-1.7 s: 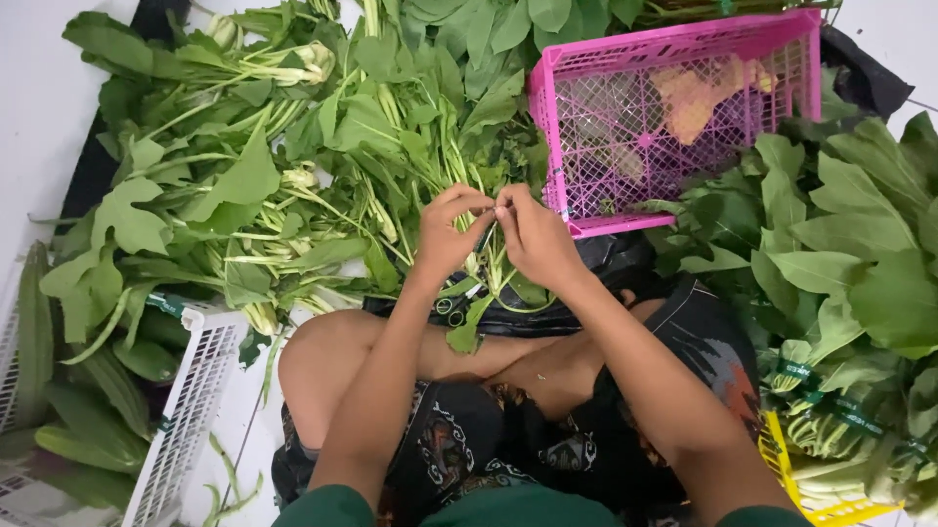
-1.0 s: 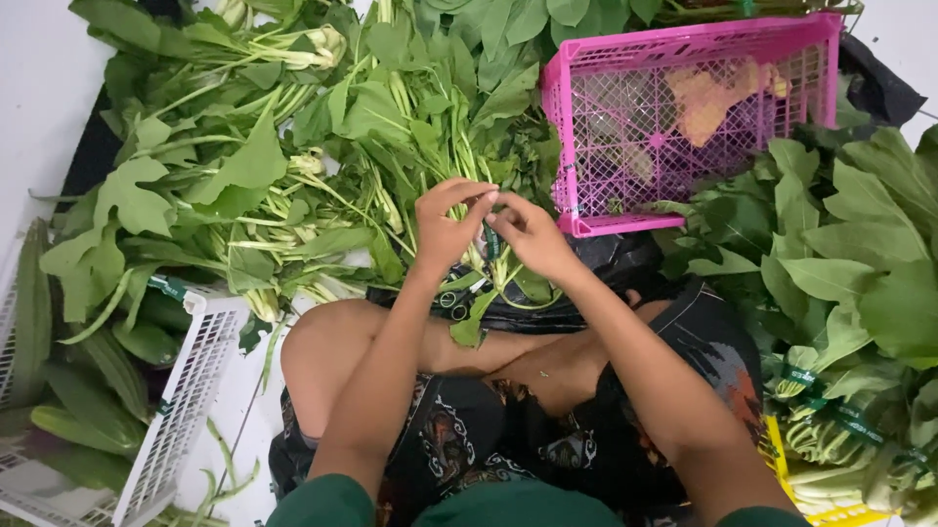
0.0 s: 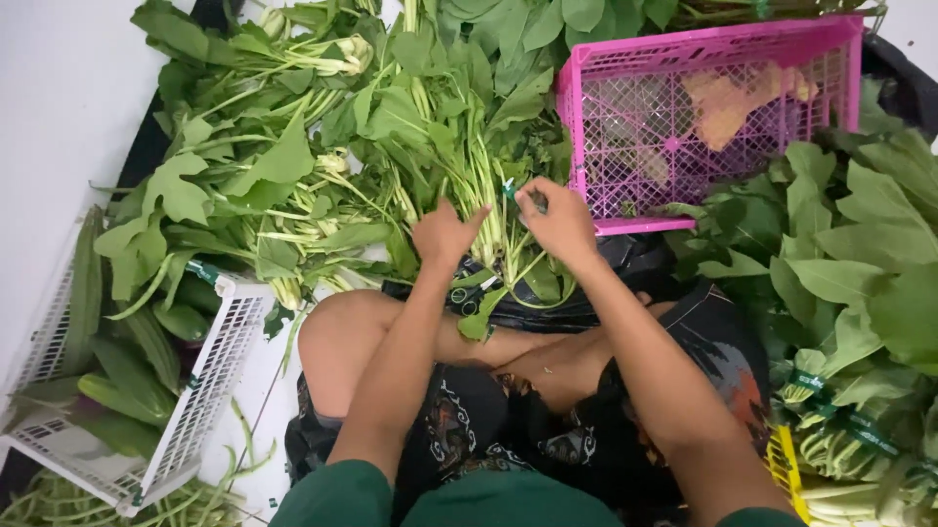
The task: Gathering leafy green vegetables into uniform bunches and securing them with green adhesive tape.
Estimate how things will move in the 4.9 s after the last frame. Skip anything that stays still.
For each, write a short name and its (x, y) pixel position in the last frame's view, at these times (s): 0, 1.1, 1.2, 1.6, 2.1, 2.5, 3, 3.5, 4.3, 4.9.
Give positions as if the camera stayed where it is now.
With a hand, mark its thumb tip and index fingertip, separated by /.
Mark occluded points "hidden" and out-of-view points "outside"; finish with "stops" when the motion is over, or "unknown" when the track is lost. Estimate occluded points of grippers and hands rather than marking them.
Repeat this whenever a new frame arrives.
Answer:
green tape roll: (516, 196) (515, 207) (516, 207) (514, 208) (514, 212) (516, 205) (515, 195) (525, 194) (532, 190) (537, 201)
bunch of pale-stemmed leafy greens: (469, 154) (458, 166) (456, 165) (449, 170) (458, 171) (460, 167) (479, 159) (466, 153) (474, 157) (443, 156)
left hand: (484, 205)/(445, 208) (460, 213)/(437, 223) (451, 212)/(440, 227) (442, 226)/(430, 224) (481, 226)/(441, 208) (474, 223)/(438, 203) (480, 190)/(465, 197) (475, 185)/(476, 204) (513, 244)/(491, 204) (435, 222)/(433, 190)
right hand: (521, 202)/(521, 203) (527, 210)/(525, 215) (526, 214)/(526, 216) (526, 216)/(524, 216) (521, 221)/(521, 221) (517, 218)/(519, 209) (497, 207)/(517, 201) (504, 202)/(523, 193) (502, 197)/(529, 188) (518, 183)/(541, 183)

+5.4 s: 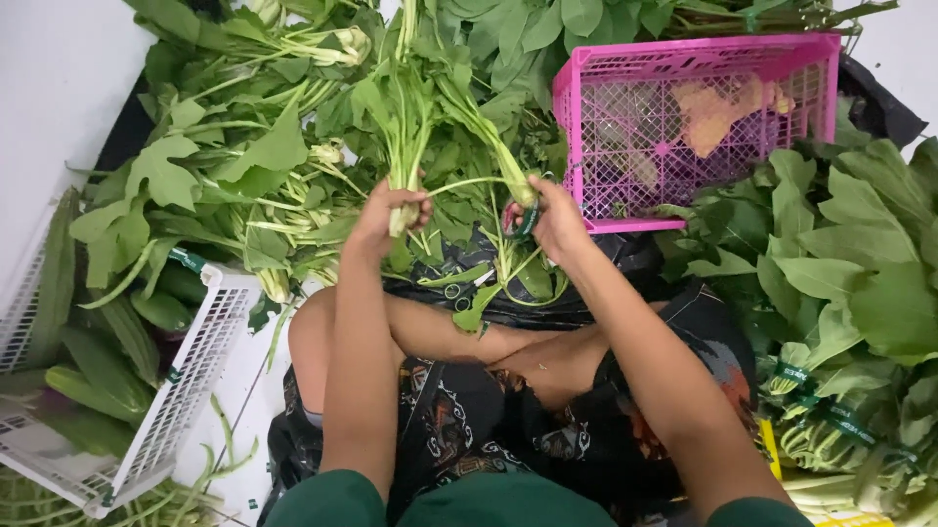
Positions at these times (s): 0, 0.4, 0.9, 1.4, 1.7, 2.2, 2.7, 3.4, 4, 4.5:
green tape roll: (520, 217) (535, 206) (506, 210) (508, 211) (510, 224) (516, 227) (524, 224) (534, 217) (547, 220) (551, 216)
bunch of pale-stemmed leafy greens: (437, 139) (452, 140) (453, 153) (460, 167) (468, 170) (483, 172) (492, 172) stops
left hand: (425, 193)/(425, 172) (453, 203)/(445, 182) (473, 172)/(474, 190) (489, 212)/(473, 204) (498, 206)/(482, 204) (469, 180)/(473, 190) (495, 224)/(490, 219) (497, 228)/(506, 219) (493, 224)/(498, 201) (522, 212)/(493, 198)
right hand: (531, 173)/(535, 180) (533, 181)/(541, 185) (485, 231)/(510, 195) (496, 220)/(507, 208) (510, 221)/(509, 224) (510, 227)/(517, 230) (512, 229)/(523, 226) (506, 227)/(520, 183) (535, 200)/(544, 196) (534, 194)/(550, 186)

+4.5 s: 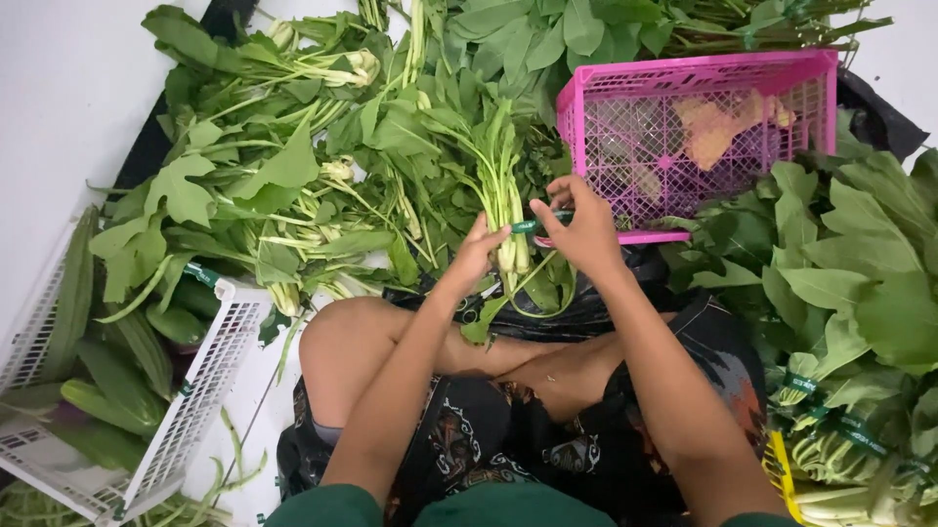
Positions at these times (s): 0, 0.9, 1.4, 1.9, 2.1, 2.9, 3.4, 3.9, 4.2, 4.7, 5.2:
green tape roll: (553, 224) (555, 212) (546, 216) hidden hidden hidden (482, 220) (473, 221) stops
bunch of pale-stemmed leafy greens: (495, 183) (479, 169) (483, 169) (493, 173) (493, 173) (489, 171) (493, 166) (495, 163) (503, 162) (485, 160) (461, 162)
left hand: (524, 221)/(496, 207) (485, 222)/(491, 195) (488, 222)/(502, 185) (504, 228)/(500, 196) (506, 229)/(497, 196) (497, 218)/(478, 238) (508, 214)/(491, 213) (506, 210)/(470, 231) (483, 206)/(456, 226) (489, 210)/(484, 225) (474, 192)/(460, 231)
right hand: (535, 203)/(551, 195) (526, 208)/(559, 214) (522, 222)/(535, 215) (525, 215)/(526, 234) (511, 225)/(518, 235) (512, 222)/(521, 231) (514, 216)/(519, 225) (518, 221)/(520, 224) (525, 219)/(529, 219) (505, 213)/(514, 219) (499, 225)/(509, 187)

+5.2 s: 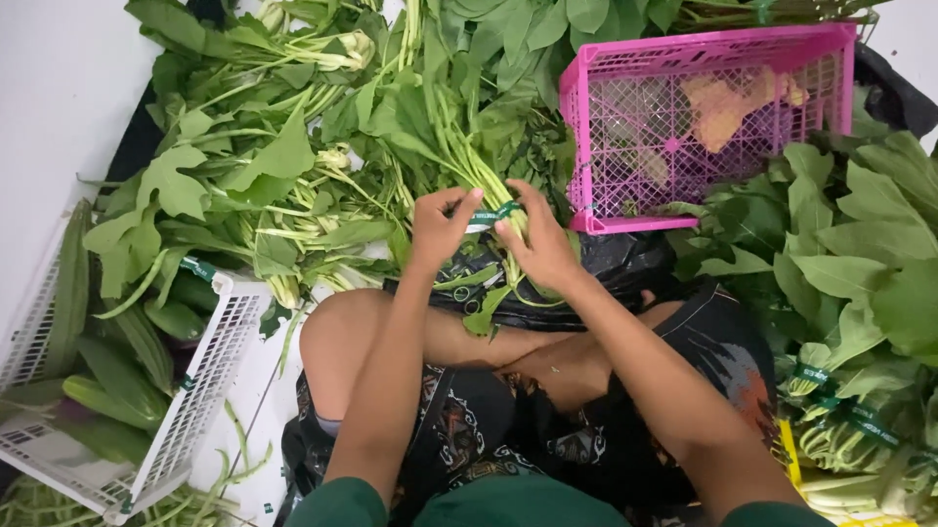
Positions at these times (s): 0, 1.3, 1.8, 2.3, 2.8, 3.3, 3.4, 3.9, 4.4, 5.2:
green tape roll: (469, 218) (501, 194) (492, 197) (506, 186) (529, 189) (515, 203) (516, 192) (500, 161) (507, 157) (497, 180)
bunch of pale-stemmed leafy greens: (462, 154) (470, 146) (456, 140) (445, 142) (455, 147) (441, 150) (437, 146) (433, 149) (440, 149) (446, 154)
left hand: (475, 186)/(462, 227) (455, 201)/(479, 212) (473, 193)/(492, 200) (456, 182)/(477, 192) (479, 198)/(487, 190) (468, 187)/(481, 185) (458, 186)/(476, 194) (483, 189)/(495, 187) (494, 176)/(510, 182) (478, 203)/(477, 197)
right hand: (502, 220)/(513, 180) (510, 199)/(507, 202) (508, 207)/(522, 196) (528, 188)/(534, 178) (542, 198)/(550, 180) (496, 238)/(489, 259) (495, 245)/(487, 249) (492, 225)/(501, 225) (501, 221)/(509, 225) (537, 208)/(535, 204)

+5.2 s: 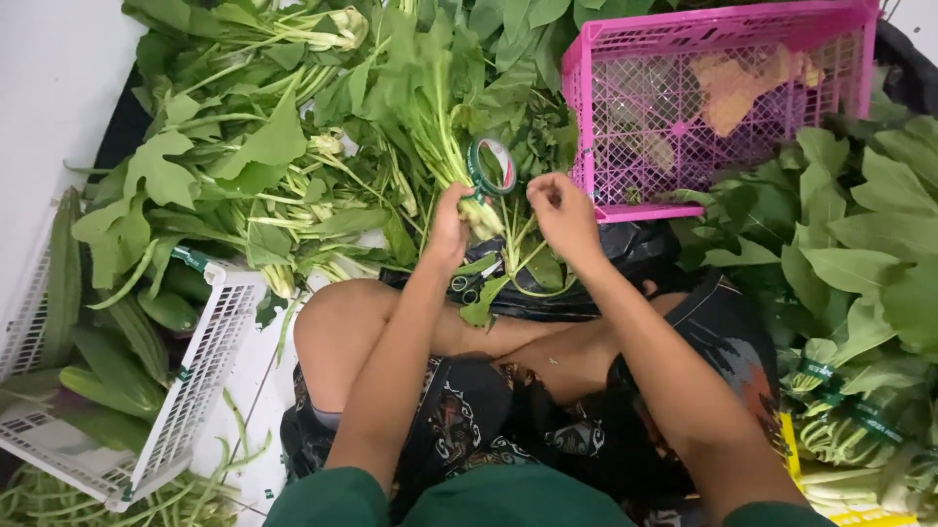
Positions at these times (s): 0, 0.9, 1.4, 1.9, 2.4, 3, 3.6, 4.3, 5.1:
green tape roll: (492, 165) (516, 171) (497, 182) (498, 177) (491, 170) (507, 167) (505, 167) (497, 151) (518, 172)
bunch of pale-stemmed leafy greens: (440, 139) (443, 138) (427, 138) (426, 132) (418, 132) (436, 131) (434, 129) (430, 126) (454, 123)
small dark scissors: (471, 283) (471, 283) (471, 283) (467, 276) (543, 252) (531, 228) (521, 234) (500, 239) (499, 226)
left hand: (473, 189)/(472, 184) (469, 187)/(472, 190) (459, 186)/(450, 185) (466, 180)/(450, 179) (458, 183)/(458, 175) (471, 184)/(463, 175) (466, 183)/(459, 172) (462, 172)/(462, 169) (476, 183)/(473, 172)
right hand: (532, 194)/(531, 190) (526, 173)/(534, 151) (502, 238)/(496, 237) (484, 266)/(482, 268) (540, 257)/(539, 217) (531, 225)/(535, 199) (531, 240)/(537, 233) (512, 250)/(529, 242) (507, 239)/(506, 236)

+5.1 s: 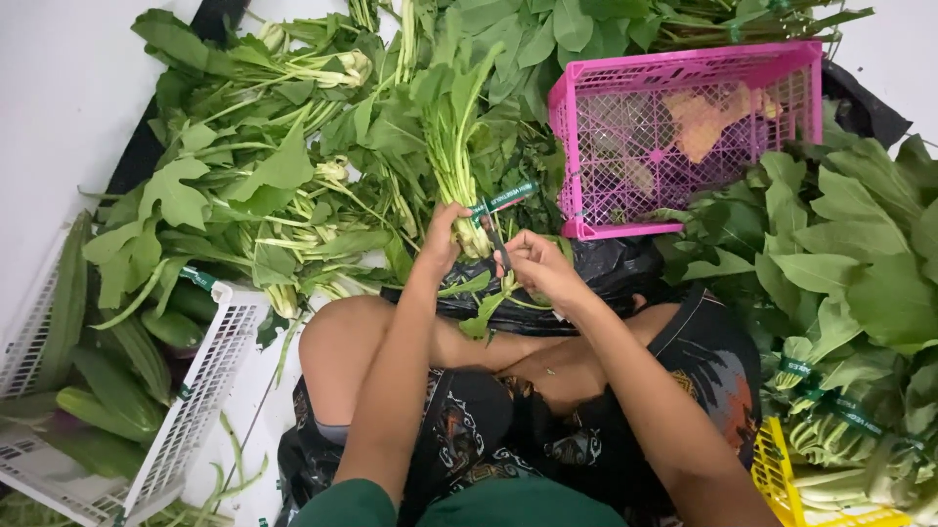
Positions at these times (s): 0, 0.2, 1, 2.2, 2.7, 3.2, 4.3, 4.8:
green tape roll: (510, 198) (514, 205) (509, 195) (535, 234) stops
bunch of pale-stemmed leafy greens: (450, 154) (451, 154) (441, 155) (457, 152) (457, 166) (454, 213) outside outside
small dark scissors: (497, 242) (497, 239) (498, 247) hidden (492, 275) stops
left hand: (472, 208)/(467, 198) (471, 208)/(468, 202) (464, 205)/(464, 195) (488, 211)/(495, 200) (478, 180)/(478, 171) (501, 224)/(474, 207) outside outside
right hand: (503, 257)/(502, 254) (506, 259)/(507, 249) (504, 254)/(507, 261) (515, 224)/(513, 222) (518, 257)/(534, 226) (540, 311)/(551, 283) outside outside

